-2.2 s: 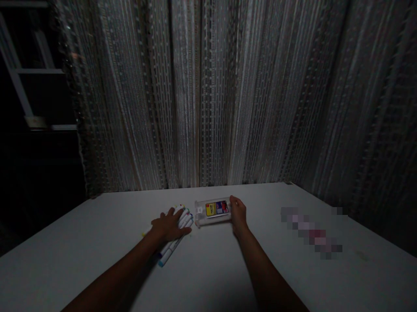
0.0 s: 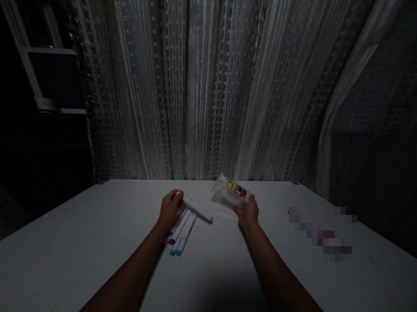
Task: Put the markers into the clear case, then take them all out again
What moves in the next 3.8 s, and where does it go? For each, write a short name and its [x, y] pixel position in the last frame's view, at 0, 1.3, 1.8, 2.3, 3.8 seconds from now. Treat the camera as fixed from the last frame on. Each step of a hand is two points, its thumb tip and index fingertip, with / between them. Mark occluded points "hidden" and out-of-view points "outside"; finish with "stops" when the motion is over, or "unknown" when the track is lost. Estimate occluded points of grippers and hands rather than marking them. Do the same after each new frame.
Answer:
clear plastic case with colorful label: [232, 193] [223, 194] [222, 193] [222, 192] [220, 191]
white marker with orange-red cap: [196, 211] [215, 222] [215, 226] [213, 226] [203, 237]
left hand: [182, 191]/[183, 196] [204, 223]/[200, 225] [205, 227]/[200, 229] [191, 208]/[190, 204] [190, 213]/[187, 208]
right hand: [251, 194]/[245, 192] [222, 205]/[227, 195] [223, 211]/[224, 201] [226, 209]/[225, 196] [204, 225]/[209, 226]

